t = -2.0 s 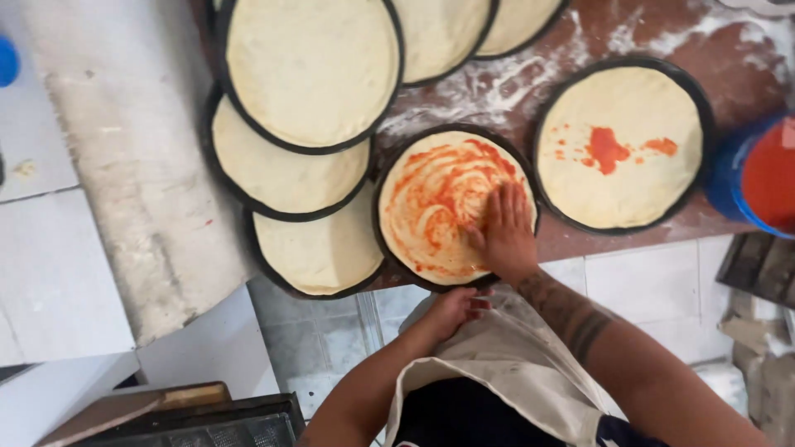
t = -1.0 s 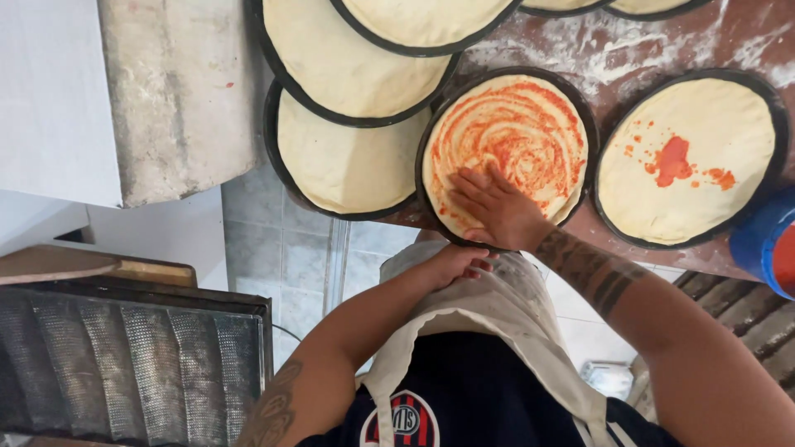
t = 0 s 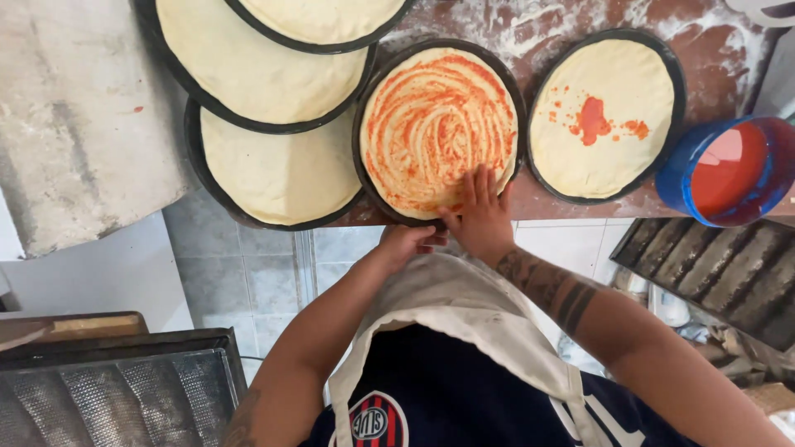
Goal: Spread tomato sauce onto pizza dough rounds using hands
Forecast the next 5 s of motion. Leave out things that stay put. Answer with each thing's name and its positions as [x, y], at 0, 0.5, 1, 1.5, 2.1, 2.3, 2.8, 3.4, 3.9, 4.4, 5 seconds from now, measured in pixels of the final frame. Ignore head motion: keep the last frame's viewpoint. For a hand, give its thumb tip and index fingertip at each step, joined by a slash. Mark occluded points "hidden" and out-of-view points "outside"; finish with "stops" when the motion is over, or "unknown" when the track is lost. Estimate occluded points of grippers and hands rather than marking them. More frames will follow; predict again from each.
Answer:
left hand: [440, 227]/[442, 225] [436, 228]/[443, 228] [431, 222]/[425, 227] [426, 254]/[419, 246] [450, 258]/[443, 248] [446, 261]/[440, 252] [429, 265]/[424, 255] [436, 260]/[428, 251] [427, 275]/[419, 267] [438, 279]/[429, 270] [434, 289]/[425, 280]
right hand: [438, 209]/[467, 171] [445, 213]/[467, 179] [570, 190]/[580, 171] [755, 153]/[753, 157] [729, 167]/[717, 179] [732, 162]/[726, 172] [723, 159]/[710, 165] [678, 77]/[681, 91] [611, 100]/[604, 106] [589, 115]/[625, 74] [565, 132]/[573, 70]

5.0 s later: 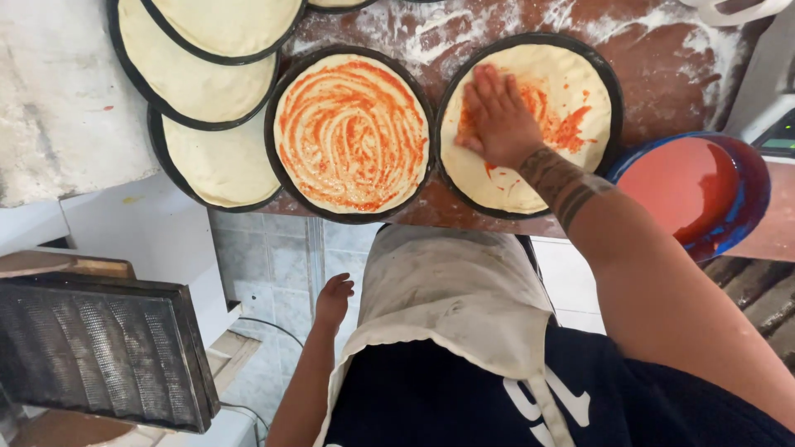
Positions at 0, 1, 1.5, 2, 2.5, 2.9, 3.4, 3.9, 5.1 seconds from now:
left hand: [348, 283]/[347, 274] [353, 277]/[352, 268] [351, 276]/[355, 268] [353, 272]/[357, 264] [348, 279]/[357, 277] [350, 261]/[354, 251] [347, 268]/[353, 264] [317, 252]/[324, 250] [273, 254]/[278, 253]
right hand: [454, 143]/[467, 82] [447, 177]/[440, 127] [457, 152]/[465, 103] [457, 148]/[475, 104] [505, 96]/[557, 69] [483, 126]/[507, 81] [508, 93]/[547, 53] [492, 100]/[539, 70] [460, 108]/[498, 79]

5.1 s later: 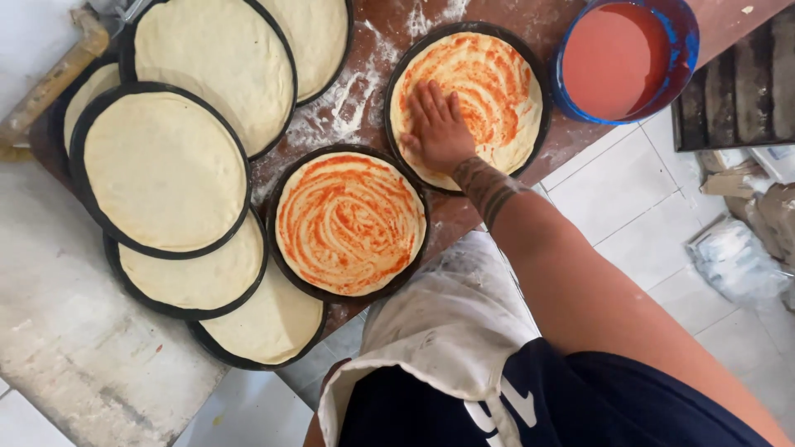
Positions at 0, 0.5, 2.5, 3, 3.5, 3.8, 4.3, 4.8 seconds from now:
left hand: [356, 366]/[360, 362] [356, 355]/[358, 349] [361, 353]/[367, 342] [349, 332]/[349, 324] [360, 349]/[364, 342] [382, 354]/[379, 345] [406, 325]/[406, 317] [358, 293]/[359, 296]
right hand: [401, 134]/[411, 94] [421, 161]/[455, 121] [486, 126]/[461, 152] [456, 190]/[477, 161] [442, 107]/[467, 70] [393, 172]/[387, 128] [454, 121]/[442, 101] [476, 118]/[468, 91]

